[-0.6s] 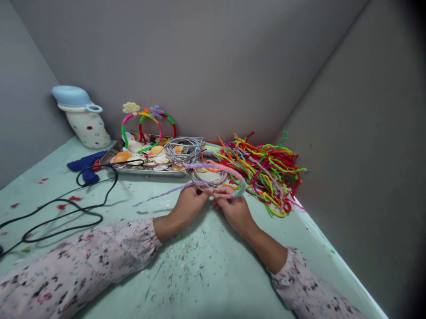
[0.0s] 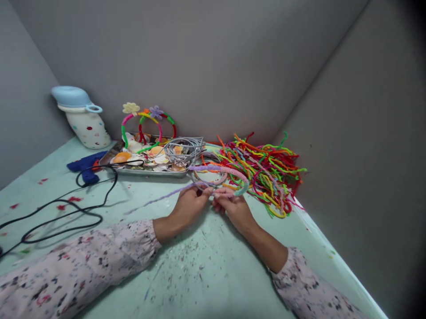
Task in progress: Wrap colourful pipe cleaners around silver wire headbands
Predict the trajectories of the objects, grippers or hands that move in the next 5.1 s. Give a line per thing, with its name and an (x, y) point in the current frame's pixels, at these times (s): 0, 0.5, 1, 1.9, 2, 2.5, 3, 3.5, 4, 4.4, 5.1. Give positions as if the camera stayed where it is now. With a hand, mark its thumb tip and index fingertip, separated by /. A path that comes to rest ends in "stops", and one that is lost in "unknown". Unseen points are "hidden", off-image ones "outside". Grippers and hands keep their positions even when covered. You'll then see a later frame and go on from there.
pastel-wrapped wire headband: (225, 170) (216, 186) (211, 189) (221, 178) (221, 177) (228, 167) (239, 163) (223, 180) (218, 186) (231, 171) (231, 174)
lavender pipe cleaner: (166, 195) (167, 202) (166, 203) (170, 202) (172, 200) (183, 184) (199, 162) (202, 182) (198, 181) (200, 172) (197, 177)
left hand: (211, 187)/(213, 193) (211, 193)/(209, 199) (206, 196)/(205, 198) (210, 191)/(209, 197) (209, 192)/(209, 196) (215, 186)/(215, 190) (215, 190)/(211, 179) (214, 191)/(209, 198) (209, 193)/(205, 202) (215, 193)/(211, 193) (214, 192)/(217, 190)
right hand: (214, 194)/(214, 198) (215, 197)/(214, 204) (215, 202)/(211, 206) (214, 197)/(216, 203) (214, 197)/(215, 204) (216, 197)/(216, 202) (220, 191)/(220, 196) (216, 194)/(216, 201) (214, 197)/(214, 206) (217, 192)/(218, 199) (218, 191)/(219, 198)

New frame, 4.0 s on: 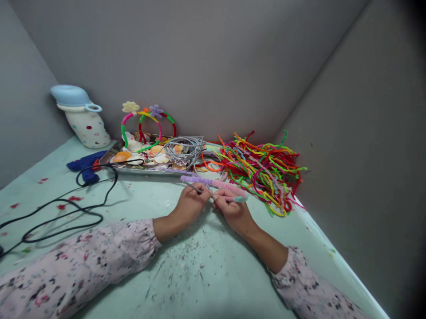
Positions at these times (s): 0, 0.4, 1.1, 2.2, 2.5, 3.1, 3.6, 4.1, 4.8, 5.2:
pastel-wrapped wire headband: (218, 185) (231, 170) (231, 173) (227, 173) (226, 178) (223, 175) (223, 174) (222, 174) (240, 166) (258, 159)
lavender pipe cleaner: (198, 180) (200, 171) (197, 176) (174, 194) (174, 194) (173, 194) (174, 194) (177, 191) (182, 189) (188, 180)
left hand: (209, 192)/(205, 201) (215, 192)/(211, 192) (214, 191)/(218, 189) (212, 187)/(215, 194) (212, 188)/(216, 192) (211, 189)/(214, 194) (212, 190)/(214, 198) (212, 190)/(213, 199) (214, 192)/(214, 193) (223, 201)/(220, 206)
right hand: (214, 196)/(214, 205) (217, 191)/(218, 198) (218, 190)/(219, 197) (217, 191)/(218, 198) (217, 191)/(218, 198) (216, 192)/(216, 196) (217, 192)/(216, 195) (216, 192)/(216, 195) (225, 186)/(224, 190) (228, 185)/(229, 193)

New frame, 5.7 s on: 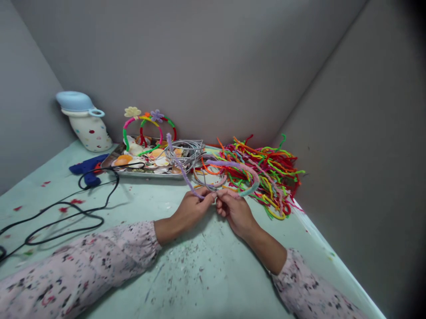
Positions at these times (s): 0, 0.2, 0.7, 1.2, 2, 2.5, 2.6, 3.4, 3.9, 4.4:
pastel-wrapped wire headband: (236, 166) (228, 170) (212, 189) (209, 194) (224, 180) (221, 186) (219, 187) (234, 166) stops
lavender pipe cleaner: (184, 175) (191, 174) (185, 173) (187, 173) (188, 167) (186, 167) (186, 168) (185, 174) (183, 174) (193, 165)
left hand: (216, 194)/(215, 205) (214, 195)/(214, 205) (209, 195)/(206, 205) (212, 192)/(206, 204) (213, 197)/(212, 205) (212, 196)/(211, 204) (213, 196)/(211, 204) (213, 197)/(217, 194) stops

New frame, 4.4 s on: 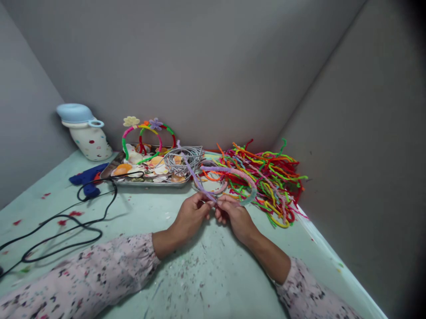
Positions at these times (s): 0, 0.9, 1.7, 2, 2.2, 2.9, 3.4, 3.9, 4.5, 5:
pastel-wrapped wire headband: (232, 171) (222, 190) (222, 190) (220, 189) (217, 192) (220, 186) (222, 183) (222, 184) (222, 184) (220, 192)
lavender pipe cleaner: (192, 174) (183, 198) (182, 199) (181, 200) (179, 201) (182, 200) (185, 197) (198, 192) (212, 183) (214, 183)

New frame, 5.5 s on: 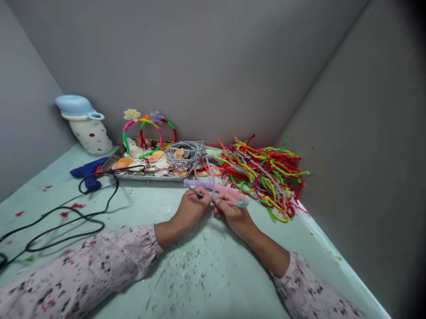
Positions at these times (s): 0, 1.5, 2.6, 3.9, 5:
pastel-wrapped wire headband: (218, 189) (220, 186) (222, 182) (225, 181) (221, 188)
lavender pipe cleaner: (212, 177) (212, 178) (214, 181) (211, 176) (203, 175)
left hand: (211, 197)/(207, 207) (213, 194)/(207, 206) (212, 199)/(210, 202) (214, 200)/(217, 196) unknown

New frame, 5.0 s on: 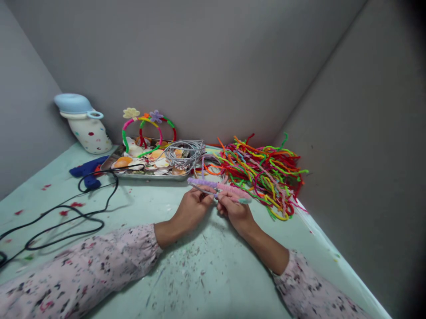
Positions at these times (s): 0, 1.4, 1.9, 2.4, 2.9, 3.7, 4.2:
pastel-wrapped wire headband: (221, 187) (217, 191) (219, 185) (216, 189) (217, 190) (216, 191) (214, 196)

